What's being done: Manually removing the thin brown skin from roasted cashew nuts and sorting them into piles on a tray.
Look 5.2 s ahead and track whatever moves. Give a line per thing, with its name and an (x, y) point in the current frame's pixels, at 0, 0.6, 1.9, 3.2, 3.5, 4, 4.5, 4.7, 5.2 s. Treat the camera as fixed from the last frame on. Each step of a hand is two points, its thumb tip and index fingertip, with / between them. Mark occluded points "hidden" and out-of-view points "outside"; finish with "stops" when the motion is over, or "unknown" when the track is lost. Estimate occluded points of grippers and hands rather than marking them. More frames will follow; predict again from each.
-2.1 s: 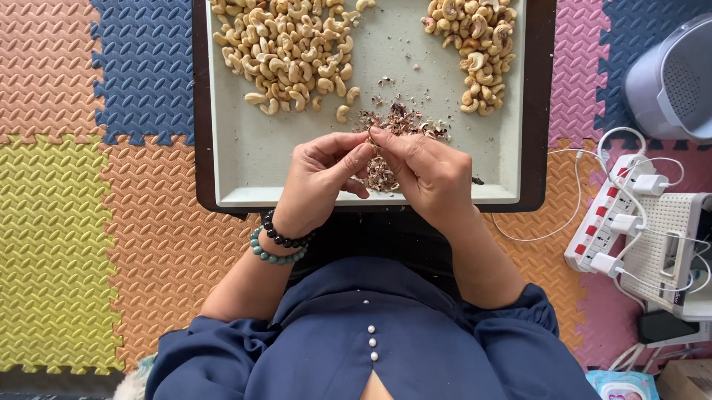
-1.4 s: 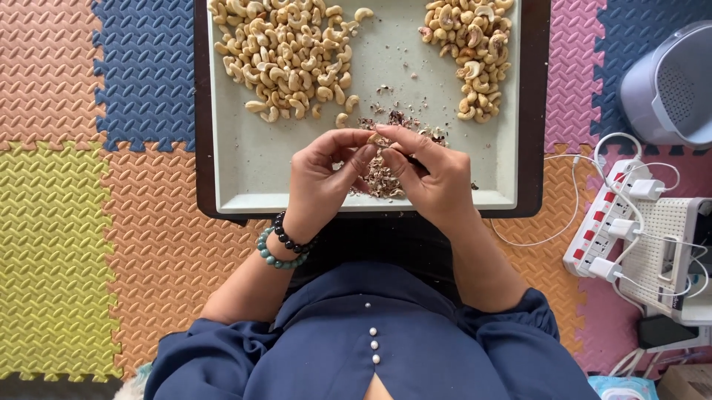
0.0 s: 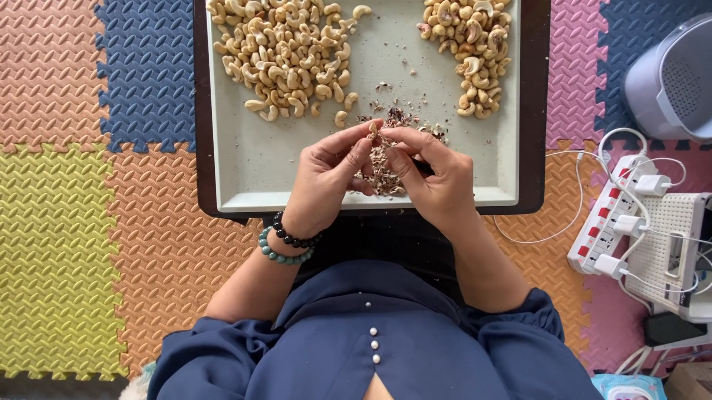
small black-handled knife: (425, 168) (421, 173) (434, 165) (424, 165) (415, 171) (421, 167) (423, 168) (447, 165) (463, 169)
cashew nut: (375, 129) (372, 146) (377, 146) (370, 139) (366, 139) (370, 141) (372, 142) (339, 118) hidden
left hand: (368, 141)/(375, 122) (373, 153)/(369, 133) (369, 153)/(374, 145) (372, 154)/(374, 147) (369, 154)/(369, 146) (371, 153)/(373, 148) (371, 157)/(373, 151) (343, 127)/(341, 121) (350, 70)/(353, 31)
right hand: (387, 147)/(382, 131) (375, 161)/(374, 142) (386, 147)/(377, 137) (393, 146)/(386, 131) (384, 157)/(377, 141) (390, 149)/(383, 138) (390, 149)/(385, 141) (415, 142)/(407, 133) (432, 154)/(429, 135)

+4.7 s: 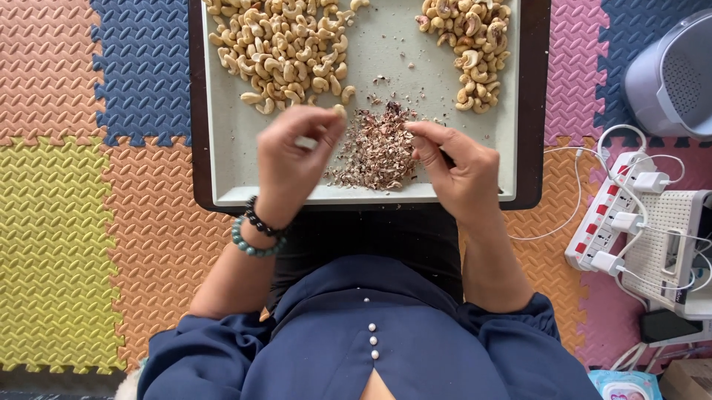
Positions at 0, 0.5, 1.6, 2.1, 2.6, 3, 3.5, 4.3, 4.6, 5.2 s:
small black-handled knife: (448, 159) (464, 163) (458, 160) (434, 160) (431, 159) (431, 160) (437, 158) (435, 161) (439, 163) (468, 165)
cashew nut: hidden hidden (411, 112) (389, 122) (385, 129) (389, 126) (390, 128) (393, 130) (392, 135) (355, 53)
left hand: (343, 120)/(341, 114) (351, 63)/(354, 23) (405, 132)/(395, 102) (388, 139)/(386, 119) (384, 144)/(379, 131) (384, 138)/(380, 121) (387, 141)/(384, 117) (392, 147)/(388, 123) (391, 151)/(388, 135) (345, 70)/(349, 48)
right hand: (416, 136)/(408, 126) (433, 148)/(430, 129) (422, 138)/(422, 116) (400, 140)/(400, 118) (394, 137)/(385, 127) (400, 138)/(395, 126) (396, 136)/(391, 128) (403, 147)/(401, 129) (401, 145)/(393, 133) (428, 148)/(427, 132)

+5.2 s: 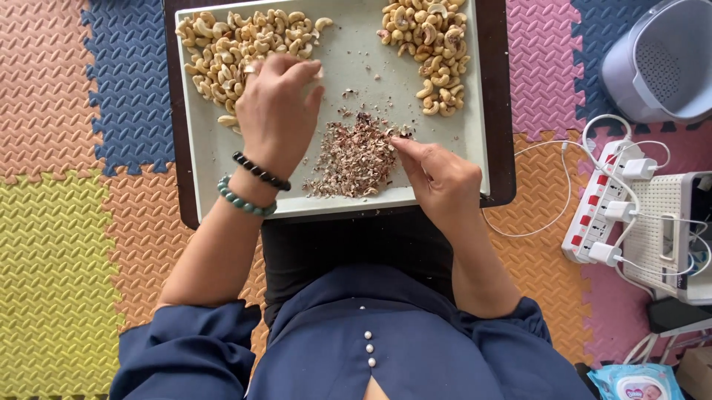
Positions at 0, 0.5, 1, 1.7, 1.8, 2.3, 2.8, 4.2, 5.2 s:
small black-handled knife: (438, 168) (463, 169) (415, 166) (398, 169) (398, 170) (399, 161) (397, 172) (398, 162) (404, 160)
cashew nut: (318, 72) (331, 53) stops
cashew nut: hidden hidden (368, 127) (357, 141) (358, 143) (350, 133) (351, 149) stops
left hand: (316, 88)/(316, 67) (422, 90)/(427, 77) (359, 133)/(367, 113) (354, 158)/(352, 134) (355, 160)/(353, 137) (342, 145)/(347, 119) (355, 162)/(349, 134) (334, 147)/(345, 133) (334, 148)/(351, 137)
right hand: (399, 155)/(395, 140) (436, 154)/(435, 135) (386, 152)/(382, 139) (368, 154)/(361, 130) (365, 154)/(356, 133) (372, 147)/(362, 130) (355, 162)/(353, 142) (366, 150)/(357, 136) (366, 146)/(352, 132)

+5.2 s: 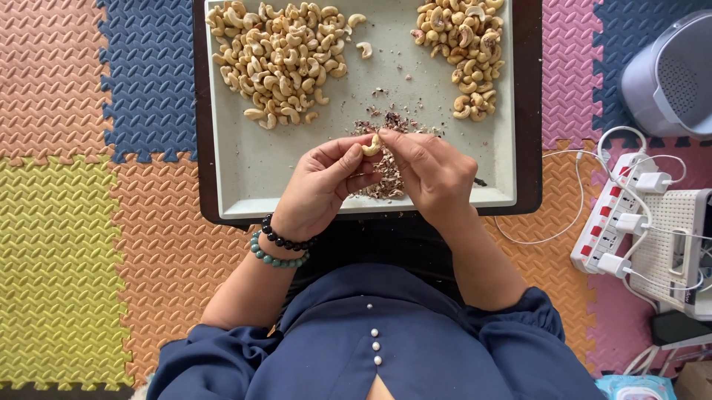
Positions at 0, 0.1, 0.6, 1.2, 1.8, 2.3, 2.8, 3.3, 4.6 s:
small black-handled knife: (432, 162) (427, 164) (426, 165) (428, 165) (420, 173) (429, 169) (426, 167) (419, 168) (434, 167)
left hand: (357, 146)/(373, 135) (359, 144)/(370, 127) (371, 153)/(372, 129) (372, 156)/(372, 134) (380, 162)/(376, 133) (378, 162)/(372, 139) (380, 159)/(371, 134) (362, 139)/(373, 130) (360, 139)/(374, 140)
right hand: (393, 146)/(381, 130) (396, 146)/(388, 134) (388, 147)/(379, 136) (392, 149)/(380, 132) (383, 162)/(381, 138) (381, 156)/(368, 138) (383, 156)/(376, 142) (384, 155)/(380, 141) (386, 156)/(374, 143)

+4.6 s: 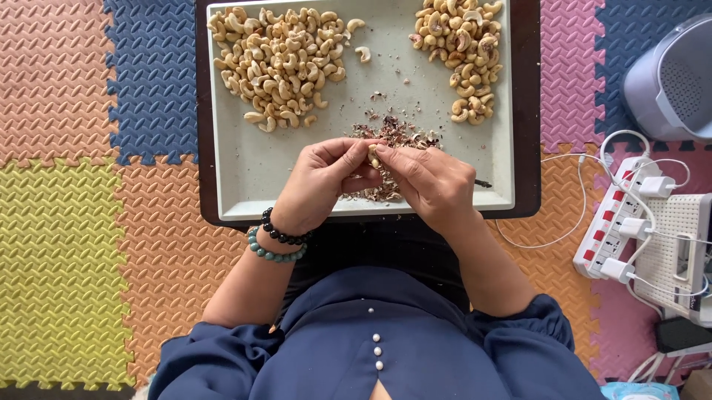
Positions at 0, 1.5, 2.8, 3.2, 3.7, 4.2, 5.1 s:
small black-handled knife: (434, 170) (422, 172) (423, 169) (420, 169) (423, 169) (426, 172) (505, 171)
cashew nut: (374, 158) (378, 149) (373, 143) (374, 142) (373, 144) (375, 148) hidden
left hand: (362, 143)/(376, 144) (381, 161)/(374, 122) (370, 154)/(368, 122) (361, 148)/(370, 125) (371, 156)/(374, 132) (378, 157)/(370, 123) (444, 98)/(447, 91)
right hand: (387, 159)/(374, 146) (386, 159)/(384, 137) (387, 157)/(385, 139) (389, 153)/(383, 139) (392, 151)/(387, 141) (390, 159)/(386, 143) (478, 151)/(481, 136)

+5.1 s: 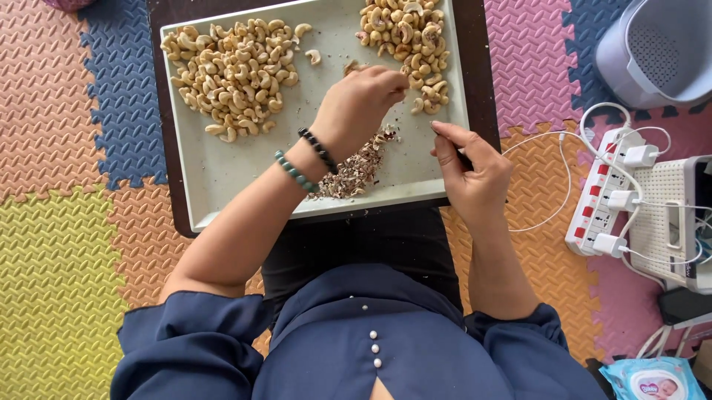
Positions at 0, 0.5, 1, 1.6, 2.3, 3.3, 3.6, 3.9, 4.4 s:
small black-handled knife: (465, 159) (436, 162) (441, 161) (412, 163) (379, 166) (385, 159) (384, 163) stops
cashew nut: hidden hidden hidden (369, 122) (341, 142) (338, 133) (338, 138) (338, 141) (338, 145)
left hand: (402, 93)/(405, 85) (354, 128)/(357, 121) (399, 77)/(402, 68) (364, 128)/(368, 111) (341, 155)/(340, 135) (334, 143)/(336, 127) (325, 139)/(332, 127) (328, 141)/(334, 132) (327, 137)/(338, 129)
right hand: (437, 142)/(437, 126) (405, 141)/(399, 126) (416, 146)/(415, 130) (382, 143)/(373, 130) (344, 151)/(335, 133) (353, 144)/(339, 129) (347, 151)/(337, 137) stops

